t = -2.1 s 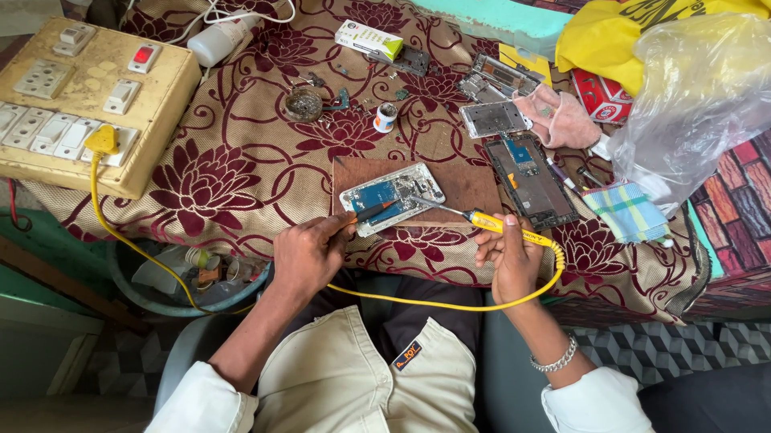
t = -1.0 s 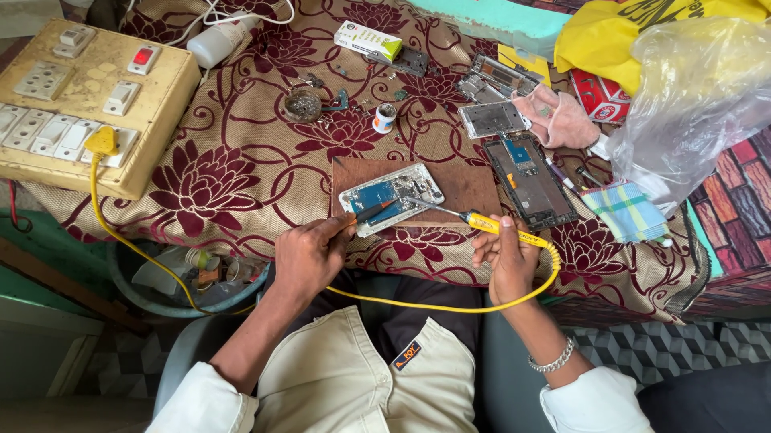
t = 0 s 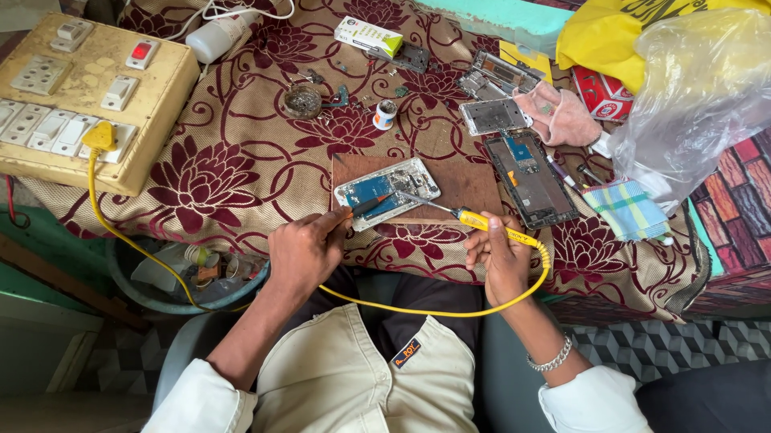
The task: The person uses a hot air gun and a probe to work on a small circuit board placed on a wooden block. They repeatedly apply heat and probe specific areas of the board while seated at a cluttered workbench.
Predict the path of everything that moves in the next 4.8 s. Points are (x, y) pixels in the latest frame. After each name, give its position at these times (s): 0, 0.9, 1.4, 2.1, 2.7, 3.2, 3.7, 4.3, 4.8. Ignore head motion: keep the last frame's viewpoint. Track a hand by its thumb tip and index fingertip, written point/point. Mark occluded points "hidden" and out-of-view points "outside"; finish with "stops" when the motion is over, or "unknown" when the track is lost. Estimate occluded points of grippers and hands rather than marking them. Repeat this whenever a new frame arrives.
yellow soldering iron: (475, 220) (476, 231) (463, 245) (453, 249) (450, 243) (466, 242) (459, 254) (431, 265) (420, 263)
black and orange screwdriver: (363, 208) (366, 209) (368, 209) (367, 210) (366, 212) (366, 214) (360, 214) (340, 208) (343, 213)
left hand: (344, 224)/(346, 211) (350, 223)/(351, 211) (351, 227)/(354, 214) (343, 230)/(354, 212) (349, 229)/(356, 213) (342, 238)/(356, 219) (332, 236)/(342, 218) (322, 227)/(325, 203) (324, 234)/(327, 209)
right hand: (495, 219)/(480, 217) (501, 230)/(487, 228) (471, 251)/(471, 237) (454, 255)/(459, 237) (450, 255)/(457, 232) (476, 251)/(474, 233) (465, 259)/(463, 242) (422, 279)/(429, 254) (407, 288)/(414, 257)

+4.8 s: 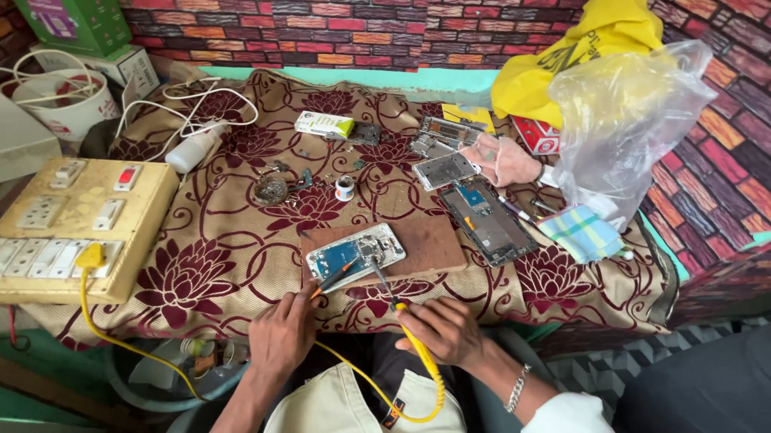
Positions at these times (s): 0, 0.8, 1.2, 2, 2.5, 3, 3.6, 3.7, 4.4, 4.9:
yellow soldering iron: (405, 318) (395, 318) (396, 310) (417, 302) (429, 284) (439, 275) (440, 268) (441, 267) (436, 279) (431, 276)
left hand: (312, 305)/(311, 280) (302, 308)/(316, 292) (311, 298)/(316, 281) (318, 295)/(323, 277) (315, 294)/(324, 276) (310, 303)/(324, 276) (307, 308)/(323, 279) (308, 312)/(326, 277) (319, 318)/(328, 279) (322, 309)/(334, 280)
right hand: (396, 344)/(398, 312) (386, 340)/(385, 315) (393, 333)/(388, 315) (418, 320)/(415, 292) (440, 296)/(423, 274) (461, 275)/(436, 267) (458, 265)/(438, 262) (456, 265)/(440, 262) (445, 279)/(433, 269) (439, 279)/(428, 267)

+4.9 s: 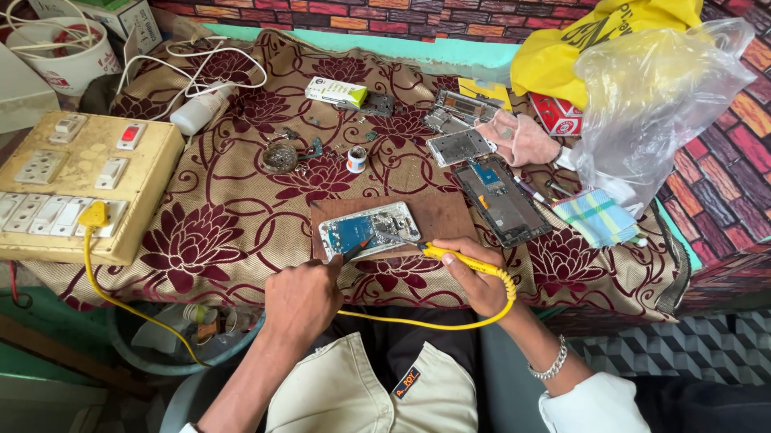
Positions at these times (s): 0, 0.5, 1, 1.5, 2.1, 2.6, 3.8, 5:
yellow soldering iron: (440, 254) (443, 255) (422, 296) (410, 270) (414, 268) (409, 275) (434, 266) (447, 263)
black and orange screwdriver: (349, 254) (349, 255) (346, 253) (326, 243) (315, 240) (323, 243) (306, 247) (314, 246)
left hand: (328, 282)/(341, 254) (322, 279)/(339, 256) (320, 282)/(334, 250) (307, 266)/(312, 244) (295, 257)/(298, 251) (305, 266)/(308, 257) (316, 254)/(311, 237) (303, 247)/(307, 240)
right hand: (447, 258)/(436, 245) (458, 258)/(447, 250) (419, 305)/(422, 290) (413, 288)/(397, 274) (408, 289)/(398, 266) (399, 297)/(396, 274) (438, 283)/(444, 267) (461, 273)/(453, 257)

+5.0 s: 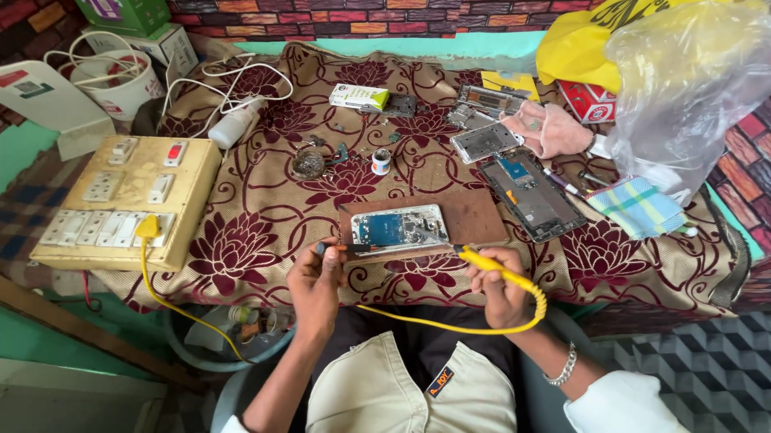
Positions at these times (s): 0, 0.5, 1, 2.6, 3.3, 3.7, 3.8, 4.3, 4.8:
yellow soldering iron: (477, 260) (499, 241) (493, 245) (472, 246) (483, 247) stops
black and orange screwdriver: (345, 248) (337, 252) (329, 247) hidden (331, 233) (342, 250) (341, 245) (315, 249) (320, 245)
left hand: (334, 249)/(338, 242) (307, 247)/(323, 249) (299, 248)/(316, 244) (223, 247)/(210, 220) (322, 256)/(312, 258) (324, 269)/(314, 263) (322, 261)/(321, 254) (282, 238)/(308, 237) (291, 242)/(313, 235)
right hand: (491, 270)/(483, 254) (542, 232)/(511, 236) (533, 235)/(503, 239) (507, 238)/(477, 242) (519, 239)/(490, 243) stops

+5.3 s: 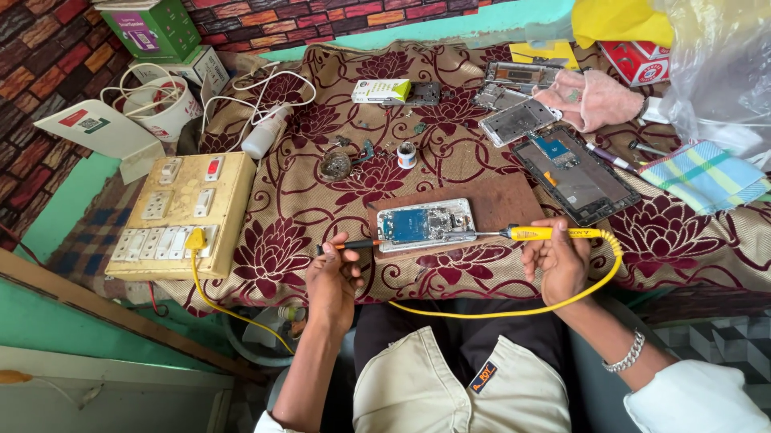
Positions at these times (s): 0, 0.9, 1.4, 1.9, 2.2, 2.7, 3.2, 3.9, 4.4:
yellow soldering iron: (528, 233) (522, 234) (529, 223) (505, 226) stops
black and orange screwdriver: (354, 244) (347, 248) (314, 238) (299, 241) (276, 232) (133, 287) (259, 339) (272, 308) (289, 362)
left hand: (326, 242)/(347, 235) (315, 244)/(337, 237) (309, 250)/(313, 228) (291, 258)/(290, 235) (245, 266)/(258, 261) (113, 360)/(117, 305) (295, 326)/(295, 305) (340, 325)/(312, 281) (326, 299)/(278, 325)
right hand: (565, 221)/(536, 228) (559, 223)/(532, 229) (555, 215)/(529, 222) (531, 221)/(507, 218) (533, 220)/(501, 217) stops

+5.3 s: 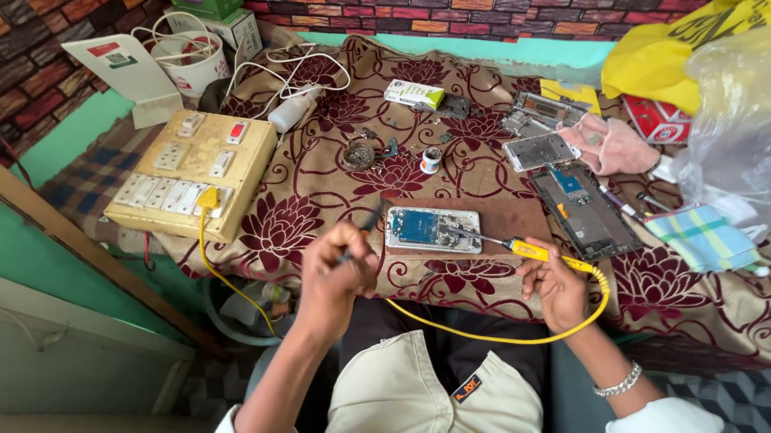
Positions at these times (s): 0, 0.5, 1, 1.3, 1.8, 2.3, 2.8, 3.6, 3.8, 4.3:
yellow soldering iron: (528, 250) (540, 251) (543, 252) (544, 251) (542, 252) (535, 256) (517, 268) stops
black and orange screwdriver: (361, 231) (389, 240) (366, 229) (369, 231) (368, 232) (396, 238) (407, 242) (411, 242) stops
opened white phone with blue circuit board: (432, 230) (432, 230) (432, 230) (432, 230) (432, 230) (459, 232) (472, 234) (475, 233) stops
left hand: (369, 264)/(355, 261) (370, 251)/(378, 234) (346, 229)/(358, 233) (342, 219)/(359, 233) (338, 220)/(362, 236) (370, 227)/(391, 244) (386, 233)/(402, 247) (396, 239)/(409, 252) stops
right hand: (557, 248)/(528, 241) (561, 253)/(547, 242) (564, 256)/(550, 243) (566, 255)/(550, 242) (566, 255)/(549, 242) (549, 264)/(536, 245) (525, 280)/(518, 258) (529, 280)/(520, 258) (529, 280)/(519, 258) (538, 273)/(523, 255)

